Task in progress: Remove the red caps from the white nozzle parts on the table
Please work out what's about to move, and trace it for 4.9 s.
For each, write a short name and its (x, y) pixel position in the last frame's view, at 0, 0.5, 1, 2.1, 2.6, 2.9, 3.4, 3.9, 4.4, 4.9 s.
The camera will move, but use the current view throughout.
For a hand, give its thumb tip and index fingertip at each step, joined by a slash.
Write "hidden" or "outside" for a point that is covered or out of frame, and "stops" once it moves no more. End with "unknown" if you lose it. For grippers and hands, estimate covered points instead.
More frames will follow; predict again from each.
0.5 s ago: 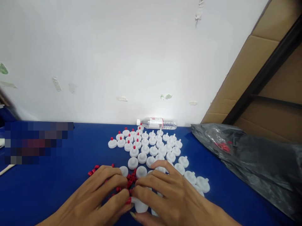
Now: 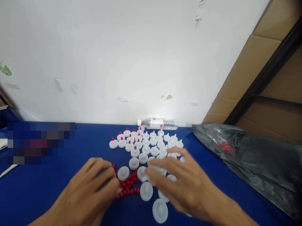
white plastic nozzle: (157, 169) (178, 148) (177, 156) (175, 155) hidden hidden hidden hidden hidden hidden
white plastic nozzle: (114, 144) (114, 144) (114, 144) (106, 153) (136, 182) (139, 205) (137, 209) (160, 143) (154, 147) (149, 153)
small red cap: (113, 139) (113, 139) (113, 139) (107, 147) hidden hidden hidden hidden hidden hidden
right hand: (157, 174)/(148, 171) (175, 146)/(176, 146) (174, 152)/(176, 155) (172, 150)/(171, 153) (144, 201)/(139, 167) (129, 215)/(132, 191) (128, 218)/(135, 193) (160, 144)/(156, 137) (155, 147)/(155, 146) (152, 152)/(150, 155)

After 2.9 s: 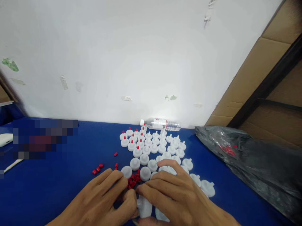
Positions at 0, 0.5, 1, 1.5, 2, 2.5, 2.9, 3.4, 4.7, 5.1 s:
white plastic nozzle: (144, 206) (142, 210) (166, 144) (158, 148) (153, 153) (153, 155) hidden hidden hidden hidden
white plastic nozzle: (125, 143) (125, 143) (125, 143) (125, 143) (123, 144) (126, 143) (140, 173) (147, 186) (170, 146) (170, 157)
small red cap: (125, 137) (125, 137) (125, 137) (125, 137) (122, 139) (121, 139) (135, 177) hidden hidden hidden
left hand: (128, 197)/(131, 198) (134, 203)/(131, 206) (107, 141)/(103, 156) (121, 143)/(122, 145) (120, 141)/(125, 139) (120, 140)/(122, 140) (124, 177)/(135, 180) (129, 188)/(140, 175) (120, 149)/(124, 149) (122, 152)/(128, 151)
right hand: (135, 216)/(137, 191) (134, 219)/(140, 193) (165, 144)/(161, 137) (159, 147)/(159, 146) (156, 152)/(154, 155) (158, 153)/(154, 157) (139, 189)/(135, 163) (137, 197)/(143, 181) (168, 149)/(167, 145) (166, 158)/(168, 156)

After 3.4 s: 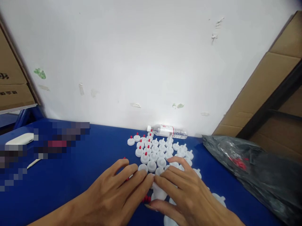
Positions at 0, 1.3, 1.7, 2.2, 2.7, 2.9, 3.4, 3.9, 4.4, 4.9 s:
white plastic nozzle: (159, 192) (179, 154) (179, 165) (178, 167) (178, 169) (178, 169) hidden hidden hidden hidden
white plastic nozzle: (131, 142) (131, 142) (131, 142) (131, 142) (131, 142) (127, 145) (133, 148) (151, 208) (176, 157) (186, 152)
small red cap: (131, 137) (131, 137) (131, 137) (131, 137) (128, 139) (127, 140) (127, 147) hidden hidden hidden
left hand: (142, 193)/(151, 181) (129, 154)/(133, 154) (131, 156)/(137, 156) (132, 158)/(138, 154) (127, 150)/(134, 137) (125, 143)/(130, 135) (130, 150)/(127, 151) (142, 197)/(137, 207) (122, 154)/(118, 173) (131, 154)/(131, 155)
right hand: (149, 203)/(154, 187) (177, 157)/(176, 153) (175, 166)/(176, 165) (174, 164)/(176, 165) (176, 161)/(176, 164) (177, 160)/(179, 167) (176, 163)/(169, 152) (143, 217)/(145, 195) (176, 161)/(171, 157) (182, 151)/(183, 150)

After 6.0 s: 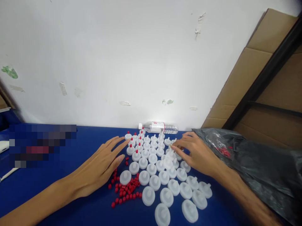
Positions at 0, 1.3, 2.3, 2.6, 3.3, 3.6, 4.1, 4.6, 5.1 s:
white plastic nozzle: (131, 151) (144, 193) (186, 133) (190, 144) (186, 147) (184, 148) hidden hidden hidden
small red cap: (131, 146) (131, 189) hidden hidden hidden hidden hidden hidden hidden
white plastic nozzle: (136, 156) (136, 156) (136, 156) (136, 156) (136, 156) (136, 156) (118, 153) (142, 185) (158, 162)
small red cap: (137, 151) (137, 151) (137, 151) (137, 151) (137, 151) (129, 150) (117, 148) (131, 185) hidden
left hand: (121, 157)/(129, 141) (135, 187)/(126, 194) (117, 153)/(109, 168) (122, 154)/(124, 154) (124, 160)/(130, 155) (125, 163)/(136, 150) (118, 149)/(118, 150) (130, 188)/(133, 186) unknown
right hand: (172, 147)/(173, 152) (136, 203)/(137, 184) (183, 135)/(184, 132) (187, 143)/(188, 143) (183, 142)/(186, 148) (181, 140)/(183, 146) (179, 138)/(181, 144) (136, 205)/(135, 170) (164, 161)/(155, 160)

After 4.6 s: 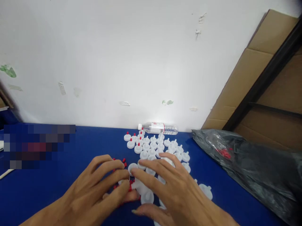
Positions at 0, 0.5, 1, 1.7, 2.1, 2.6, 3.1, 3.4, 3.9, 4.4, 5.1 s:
white plastic nozzle: (141, 187) (157, 163) (185, 140) (186, 149) hidden hidden hidden hidden hidden hidden hidden
white plastic nozzle: (138, 149) (138, 149) (138, 149) (138, 149) (137, 149) (137, 158) (126, 171) (162, 129) (167, 141) (166, 144) hidden
small red cap: (139, 144) (139, 144) (139, 144) (139, 144) (138, 144) (131, 151) (121, 161) hidden hidden hidden hidden
small red cap: (140, 138) (140, 138) (140, 138) (140, 138) (140, 138) (140, 138) (140, 138) (140, 138) (140, 138) (140, 138) (126, 148)
right hand: (134, 209)/(133, 172) (164, 163)/(154, 162) (185, 138)/(185, 138) (184, 139)/(186, 147) (140, 159)/(136, 153) (129, 166)/(128, 155) (128, 166)/(125, 173) (161, 134)/(154, 126) (165, 142)/(165, 141) (162, 141)/(166, 141) (133, 145)/(132, 141)

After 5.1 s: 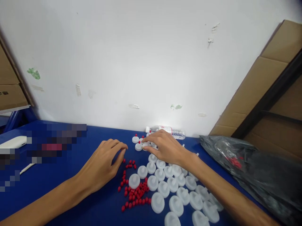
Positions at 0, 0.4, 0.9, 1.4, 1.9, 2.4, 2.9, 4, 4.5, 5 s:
white plastic nozzle: (145, 145) (135, 162) (153, 152) (166, 146) (167, 149) (165, 150) hidden hidden hidden hidden
small red cap: (137, 150) (127, 157) hidden hidden hidden hidden hidden hidden hidden hidden
white plastic nozzle: (149, 139) (149, 139) (149, 139) (149, 139) (149, 139) (149, 139) (149, 139) (138, 161) (154, 137) (167, 141)
small red cap: (150, 135) (150, 135) (150, 135) (150, 135) (150, 135) (150, 135) (150, 135) (128, 162) hidden hidden
left hand: (124, 150)/(128, 150) (128, 158)/(130, 160) (115, 142)/(109, 163) (127, 154)/(130, 156) (125, 154)/(130, 153) (126, 155)/(131, 154) (127, 158)/(134, 153) (132, 162)/(132, 164) (121, 148)/(115, 170) (130, 156)/(129, 161)
right hand: (143, 148)/(141, 144) (135, 161)/(116, 143) (156, 140)/(137, 133) (164, 147)/(165, 147) (164, 148)/(165, 147) (162, 148)/(163, 148) (153, 139)/(148, 134) (137, 173)/(133, 157) (157, 141)/(144, 144) (164, 145)/(162, 145)

